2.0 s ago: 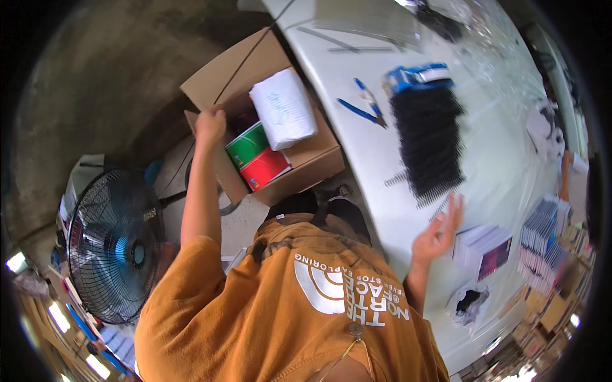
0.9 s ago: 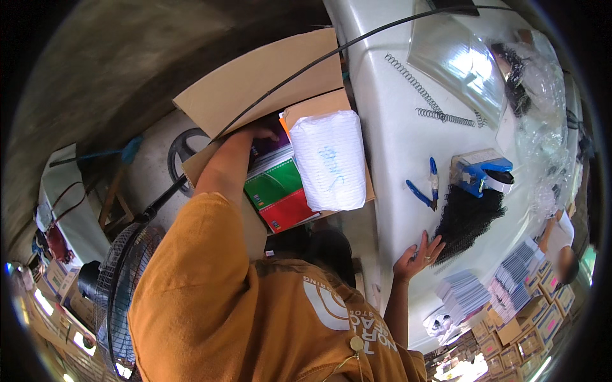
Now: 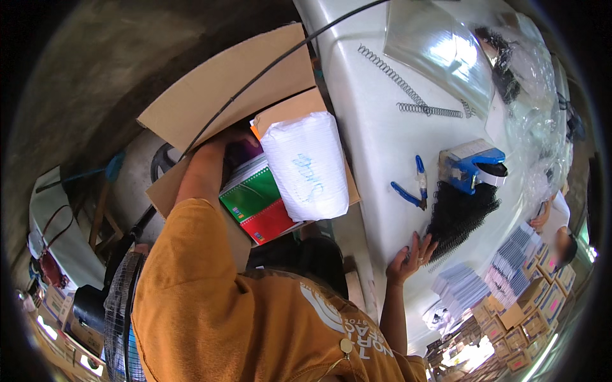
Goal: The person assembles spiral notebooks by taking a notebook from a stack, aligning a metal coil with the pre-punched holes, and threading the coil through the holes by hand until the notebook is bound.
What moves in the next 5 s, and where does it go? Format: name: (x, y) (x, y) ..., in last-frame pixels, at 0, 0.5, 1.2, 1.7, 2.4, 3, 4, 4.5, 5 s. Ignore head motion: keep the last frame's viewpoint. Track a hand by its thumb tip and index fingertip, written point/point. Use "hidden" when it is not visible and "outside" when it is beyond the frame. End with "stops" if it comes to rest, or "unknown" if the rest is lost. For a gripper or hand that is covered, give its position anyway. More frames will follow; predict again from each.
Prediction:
left hand: (243, 144)/(238, 138) (249, 158)/(246, 154) (249, 160)/(246, 154) (246, 151)/(241, 144) (251, 157)/(247, 150) (250, 155)/(245, 148) (248, 153)/(242, 146) (248, 154)/(241, 145) (241, 163)/(217, 127)

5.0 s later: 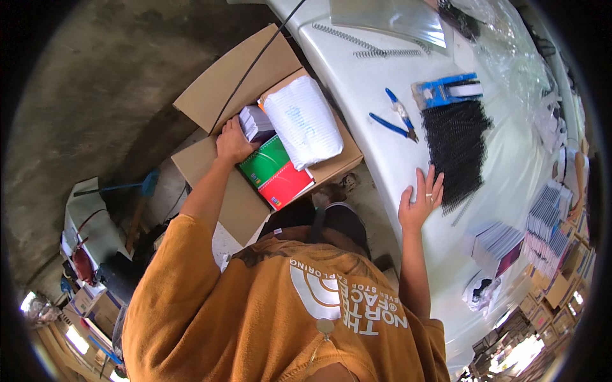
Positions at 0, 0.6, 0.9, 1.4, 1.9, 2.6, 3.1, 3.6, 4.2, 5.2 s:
short stack of purple notebooks: (255, 124) (305, 197) (350, 207) (423, 223) (423, 222) (421, 224) (419, 224) (416, 222) (410, 225) (416, 239)
left hand: (258, 143)/(235, 116) (304, 210)/(302, 178) (327, 166)/(327, 157) unknown
right hand: (412, 188)/(419, 169) (326, 221)/(334, 147) (373, 206)/(352, 190) (429, 204)/(409, 190) (424, 201)/(409, 189) (426, 203)/(408, 191) (424, 205)/(408, 192) (434, 205)/(406, 187) (427, 209)/(405, 190) (435, 236)/(425, 212)

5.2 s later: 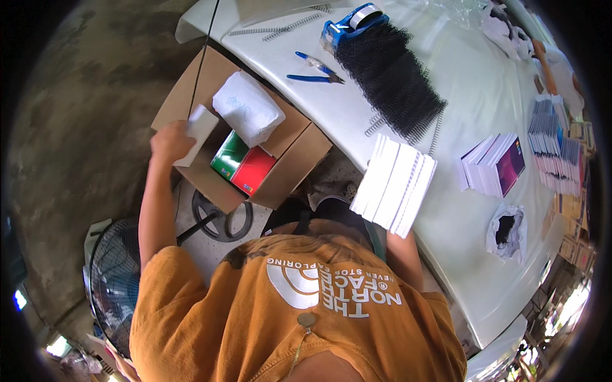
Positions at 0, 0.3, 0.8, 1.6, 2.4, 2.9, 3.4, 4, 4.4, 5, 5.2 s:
short stack of purple notebooks: (394, 185) (421, 223) (444, 231) (452, 218) (463, 214) (408, 179) (388, 185) (406, 184) (445, 195) (472, 234) (485, 210)
thin bundle of white notebook pages: (197, 135) (158, 185) (255, 155) hidden hidden hidden hidden hidden hidden hidden hidden
teal plastic stool: (376, 239) (376, 239) (376, 239) (376, 239) (376, 239) (342, 277) (347, 274) hidden hidden hidden hidden
purple notebook: hidden hidden hidden hidden hidden hidden hidden hidden (453, 193) (485, 246) (497, 218)
left hand: (186, 139)/(180, 130) (164, 187)/(153, 190) (257, 158)/(248, 150) (451, 164)/(431, 168) (451, 201)/(445, 191) (398, 133)/(392, 147) (376, 138)/(373, 150) (375, 151)/(388, 157) (432, 149)/(436, 155) (474, 226)/(469, 199) (470, 201)/(462, 186)
right hand: (413, 174)/(394, 154) (432, 205)/(410, 186) (454, 228)/(438, 208) (457, 213)/(453, 195) (457, 232)/(447, 215) (344, 249)/(352, 242) (355, 265)/(360, 258) (376, 260)/(380, 258) (411, 252)/(413, 251) (431, 225)/(453, 217) (452, 210)/(465, 206)

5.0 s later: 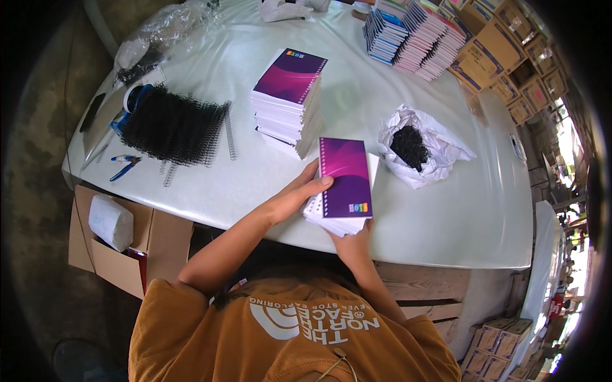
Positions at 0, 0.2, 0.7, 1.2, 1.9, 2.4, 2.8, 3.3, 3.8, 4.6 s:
short stack of purple notebooks: (342, 186) (351, 151) (347, 132) (359, 134) (353, 135) stops
tall stack of purple notebooks: (288, 100) (288, 100) (294, 94) (316, 97) (309, 102) stops
purple notebook: (345, 178) (353, 139) (347, 118) (363, 122) (357, 122) (357, 122) (360, 118) (359, 116) (354, 138) (312, 207)
black metal spiral coil: hidden hidden hidden hidden hidden (226, 123) (226, 112) (241, 150) (297, 138) (276, 160)
purple notebook: (290, 75) (290, 75) (295, 76) (320, 80) (315, 80) stops
left hand: (330, 175)/(326, 161) (315, 160)/(310, 158) (258, 94)/(284, 104) (288, 99)/(306, 105) (236, 139)/(227, 115) (225, 140)/(221, 133) (218, 113)/(220, 114) (243, 161)/(235, 148) (312, 166)/(313, 162) (279, 187)/(284, 192)
right hand: (321, 224)/(339, 196) (334, 191)/(344, 174) (336, 176)/(347, 157) (335, 171)/(348, 156) outside/(288, 373) (278, 319)/(259, 293) (362, 152)/(368, 132) (365, 143)/(365, 134) (343, 177)/(345, 165) (313, 213)/(319, 201)

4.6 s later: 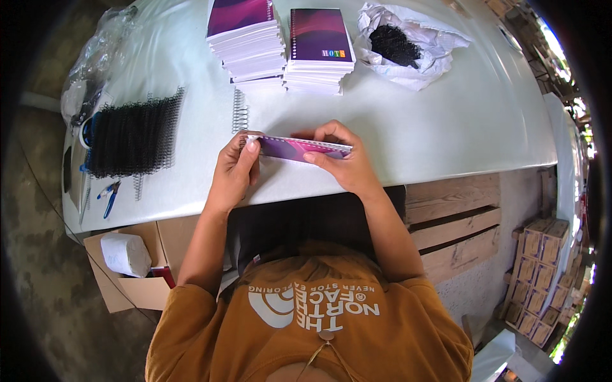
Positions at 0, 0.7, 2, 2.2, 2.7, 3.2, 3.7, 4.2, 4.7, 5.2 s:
purple notebook: (301, 149) (299, 142) (293, 142) (291, 142) (291, 146) (282, 167) (271, 195) (278, 191) (272, 178) (267, 196)
black metal spiral coil: (240, 115) (212, 88) hidden hidden hidden hidden hidden hidden hidden hidden
black metal spiral coil: hidden hidden (223, 116) (241, 142) (241, 133) (189, 141) (229, 185) (211, 176) (235, 164) (193, 182)
left hand: (255, 142)/(266, 145) (230, 102)/(215, 100) (220, 129)/(233, 131) (234, 145)/(240, 157) (235, 136)/(236, 141) (240, 173)/(236, 162) (259, 189)/(179, 137) (287, 218)/(256, 181) (311, 245)/(297, 188) (250, 134)/(234, 98)
right hand: (306, 155)/(309, 139) (312, 149)/(303, 132) (303, 148)/(293, 132) (302, 148)/(292, 132) (302, 153)/(291, 136) (292, 172)/(279, 156) (285, 189)/(267, 177) (285, 193)/(264, 162) (274, 192)/(274, 136) (270, 193)/(271, 188)

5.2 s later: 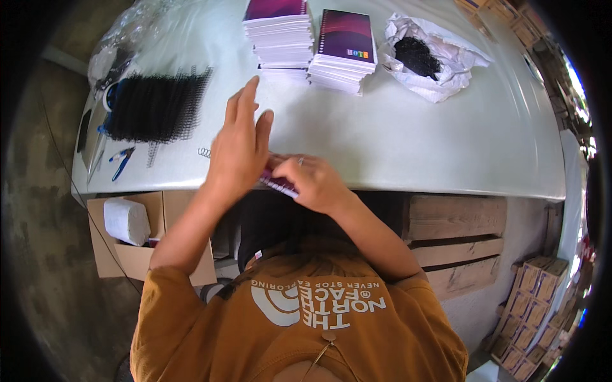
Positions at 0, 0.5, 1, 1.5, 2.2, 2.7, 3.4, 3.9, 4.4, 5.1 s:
purple notebook: (275, 178) (297, 150) (261, 149) (286, 147) (280, 144) (286, 148) (286, 145) (325, 153) (381, 135) (383, 134)
black metal spiral coil: (207, 153) (211, 131) (237, 140) (215, 125) (207, 124) (213, 126) (212, 129) (241, 128) (360, 144) (371, 148)
purple notebook: (275, 9) (275, 9) (275, 9) (275, 9) (275, 9) (275, 9) (275, 9) (275, 9) (275, 9) outside
left hand: (268, 117)/(258, 81) (302, 127)/(287, 129) (297, 227)/(283, 172) (279, 159)/(288, 132) (277, 148)/(279, 136) (303, 167)/(284, 101) (290, 151)/(294, 135) (320, 152)/(331, 123) (280, 25)/outside (279, 19)/(282, 7)
right hand: (279, 176)/(281, 171) (279, 150)/(289, 135) (278, 158)/(268, 141) (281, 160)/(275, 148) (281, 150)/(277, 144) (286, 153)/(276, 137) (282, 155)/(277, 144) (328, 154)/(309, 139) (378, 154)/(370, 122) (325, 148)/(313, 123)

